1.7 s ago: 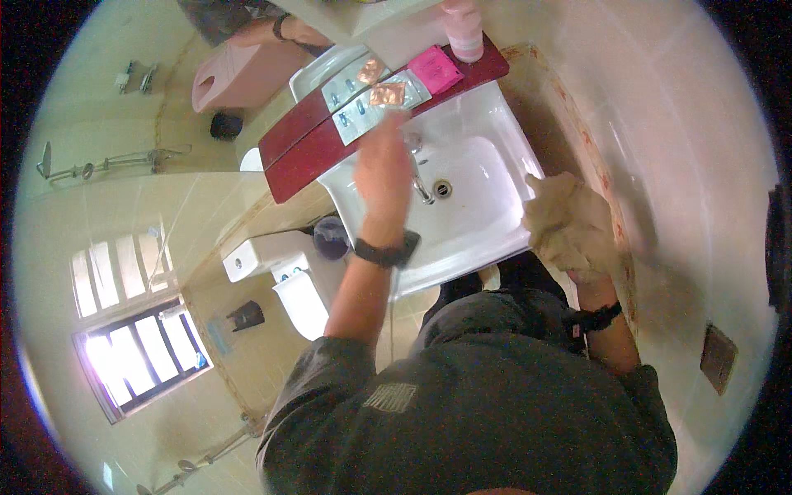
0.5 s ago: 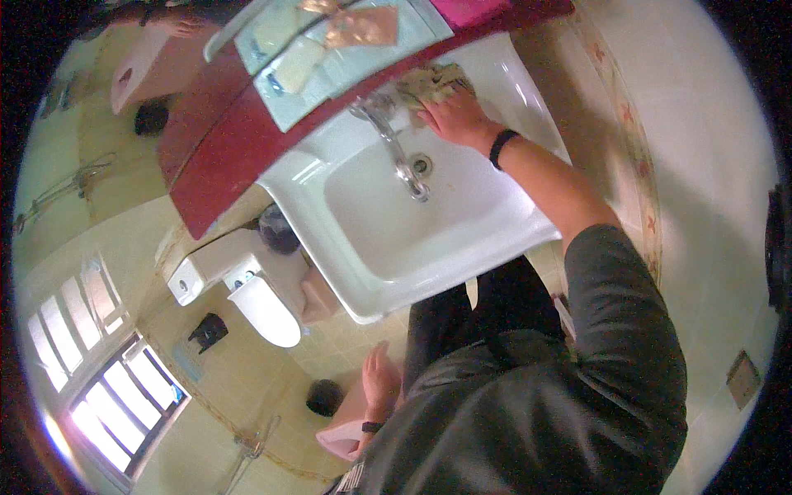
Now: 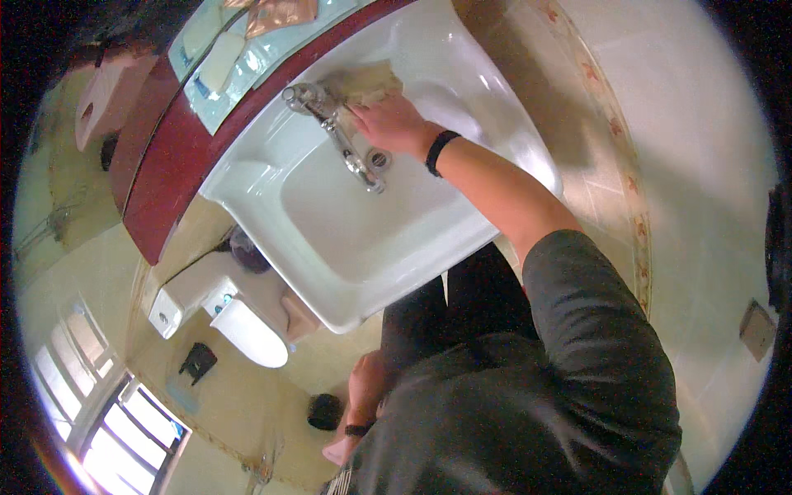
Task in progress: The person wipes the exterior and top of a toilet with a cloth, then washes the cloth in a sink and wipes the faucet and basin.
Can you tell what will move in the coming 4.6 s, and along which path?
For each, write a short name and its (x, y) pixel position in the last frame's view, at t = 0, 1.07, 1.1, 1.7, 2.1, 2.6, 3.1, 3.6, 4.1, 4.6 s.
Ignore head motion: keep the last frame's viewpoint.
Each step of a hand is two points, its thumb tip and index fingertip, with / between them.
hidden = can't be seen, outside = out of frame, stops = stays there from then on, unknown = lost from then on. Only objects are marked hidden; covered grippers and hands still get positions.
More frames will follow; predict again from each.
tan cleaning cloth: (363, 85) (379, 67) (376, 68) (368, 67) (364, 68) (365, 71) (391, 61) (416, 63) (458, 76) (430, 49)
chrome faucet lever: (295, 98) (311, 106) (308, 109) (285, 103) (285, 103) (285, 103) (300, 101) (307, 94) (316, 107) (316, 107)
left hand: (383, 356)/(381, 349) (294, 131)/(322, 109) (293, 133)/(321, 113) (355, 189)/(356, 176) (380, 172)/(384, 165) (346, 186)/(346, 176) (315, 151)/(324, 116) (319, 154)/(327, 114) (321, 151)/(331, 111) (324, 153)/(335, 114)
right hand: (363, 110)/(364, 99) (369, 109)/(372, 85) (368, 109)/(370, 85) (366, 104)/(363, 81) (363, 106)/(361, 83) (366, 107)/(360, 83) (378, 99)/(377, 82) (396, 93)/(388, 76) (457, 109)/(444, 81) (425, 86)/(417, 56)

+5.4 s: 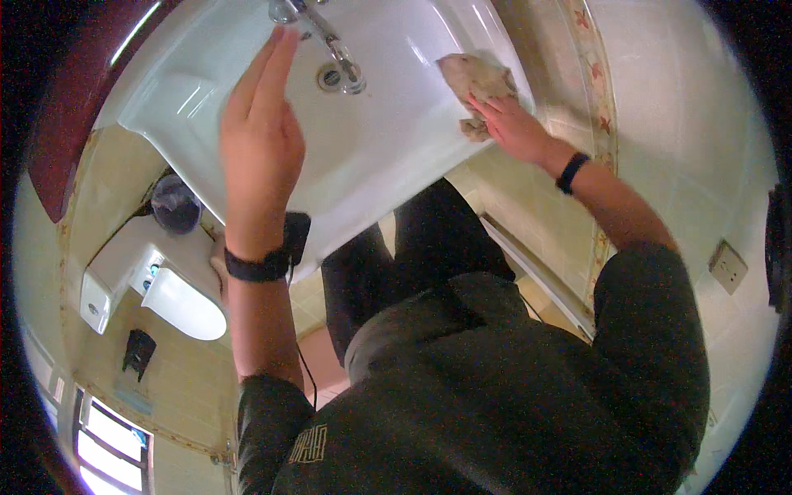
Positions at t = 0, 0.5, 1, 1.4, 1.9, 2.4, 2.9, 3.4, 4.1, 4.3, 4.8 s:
tan cleaning cloth: (476, 84) (416, 158) (275, 216) (249, 205) (234, 176) (266, 18) (243, 40) (278, 37) (346, 134) (339, 107) (366, 123)
left hand: (270, 93)/(295, 37) (271, 281)/(267, 256) (323, 322)/(311, 303) (270, 298)/(256, 287) (253, 254)/(254, 237) (254, 246)/(259, 232) (256, 244)/(263, 229) (256, 246)/(263, 231) (260, 241)/(262, 229) stops
right hand: (481, 117)/(463, 92) (438, 185)/(421, 178) (323, 263)/(291, 253) (288, 251)/(253, 238) (255, 226)/(224, 186) (241, 61)/(236, 26) (235, 76)/(225, 49) (284, 69)/(262, 57) (337, 137)/(337, 129) (317, 113)/(314, 105) (351, 129)/(357, 117)

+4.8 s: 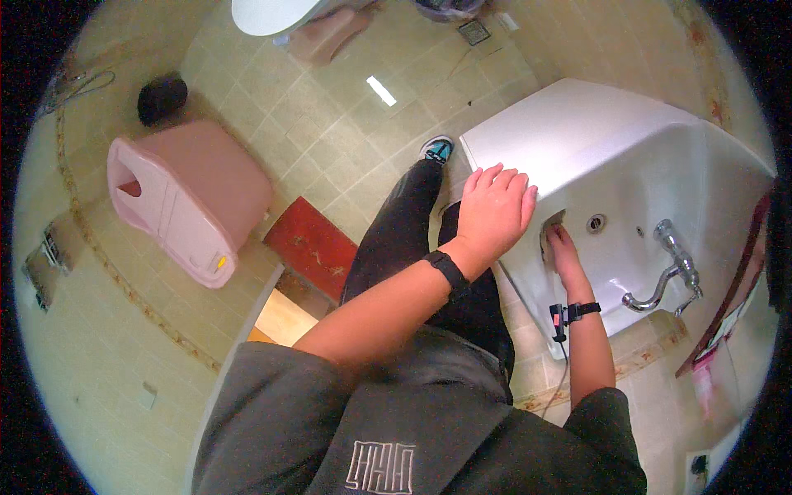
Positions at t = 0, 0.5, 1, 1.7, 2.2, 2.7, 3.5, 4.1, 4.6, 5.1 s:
tan cleaning cloth: (551, 235) (545, 215) (571, 237) (583, 247) (608, 275) (594, 287) (591, 289) (556, 237) (593, 177) (569, 264)
left hand: (530, 188)/(524, 174) (508, 176)/(505, 170) (504, 163)/(494, 155) (511, 165)/(496, 163) (511, 168)/(497, 164) (510, 167)/(497, 161) (510, 169)/(498, 162) (513, 174)/(502, 168) (509, 173)/(486, 169) (505, 167)/(491, 158)
right hand: (551, 227)/(551, 221) (541, 211)/(541, 204) (562, 238)/(565, 236) (582, 247)/(584, 249) (593, 291)/(598, 281) (588, 304)/(600, 287) (586, 310)/(594, 294) (537, 264)/(542, 238) (619, 174)/(602, 151) (553, 273)/(566, 256)

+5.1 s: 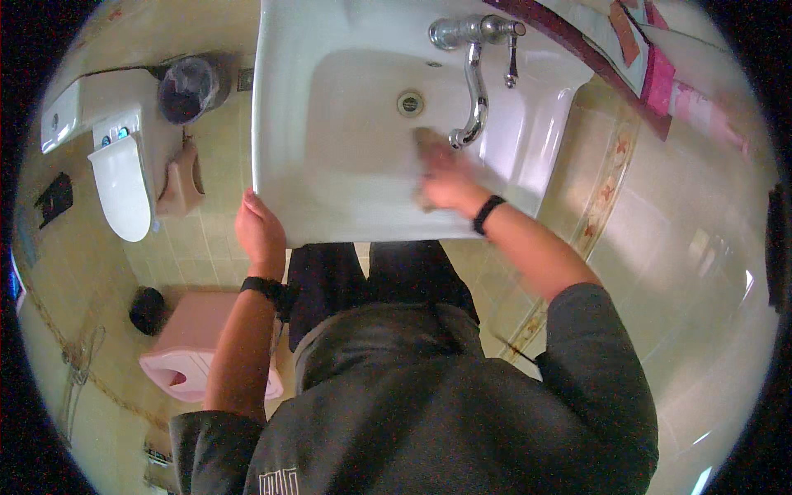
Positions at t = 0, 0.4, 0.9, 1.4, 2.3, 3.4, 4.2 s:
tan cleaning cloth: (431, 156) (367, 133) (460, 107) (415, 170) (366, 199) (469, 70) (655, 273)
left hand: (250, 190)/(256, 186) (250, 193)/(258, 190) (253, 188)/(258, 189) (252, 189)/(260, 188) (237, 175)/(243, 177) (251, 264)/(255, 256) (272, 225)/(273, 222)
right hand: (423, 179)/(422, 153) (360, 163)/(360, 138) (447, 120)/(453, 93) (405, 187)/(404, 184) (378, 222)/(369, 211) (482, 87)/(475, 69) (654, 295)/(669, 261)

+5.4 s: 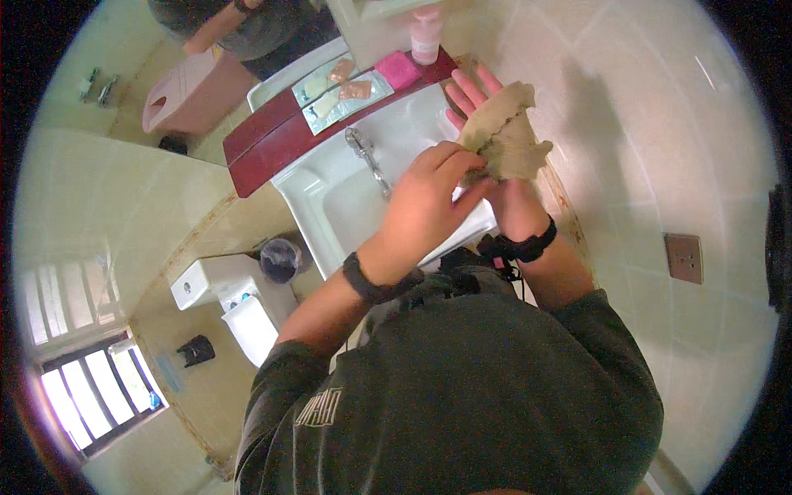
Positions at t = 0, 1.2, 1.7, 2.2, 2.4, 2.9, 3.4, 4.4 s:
tan cleaning cloth: (505, 134) (522, 178) (530, 186) (489, 151) (479, 140) (487, 151) (491, 148) (421, 148)
left hand: (477, 177)/(474, 158) (343, 111)/(325, 99) (298, 99)/(302, 105) (316, 104)/(311, 103) (374, 111)/(369, 97) (361, 104)/(353, 90) (352, 105)/(360, 89) (357, 130)/(360, 124)
right hand: (505, 92)/(477, 67) (524, 155)/(515, 143) (525, 172)/(519, 167) (462, 136)/(460, 137) (476, 95)/(455, 108) (486, 111)/(467, 127) (496, 106)/(485, 131) (408, 108)/(399, 124)

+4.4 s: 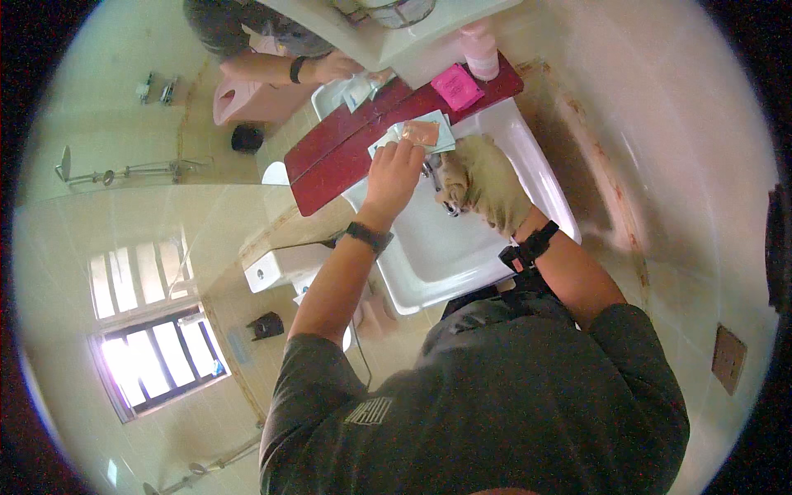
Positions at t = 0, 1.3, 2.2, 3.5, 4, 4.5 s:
tan cleaning cloth: (481, 182) (534, 169) (569, 233) (584, 242) (587, 251) (591, 254)
light blue and copper sachets: (416, 136) (477, 141) (491, 147) stops
left hand: (415, 158)/(417, 152) (497, 154)/(500, 139) (451, 205)/(449, 207) (484, 168)/(487, 167) (513, 161)/(507, 155) (486, 167)/(482, 159)
right hand: (468, 135)/(458, 154) (519, 137)/(510, 144) (580, 193)/(553, 201) (598, 203)/(564, 209) (603, 209)/(567, 217) (599, 211)/(565, 222)

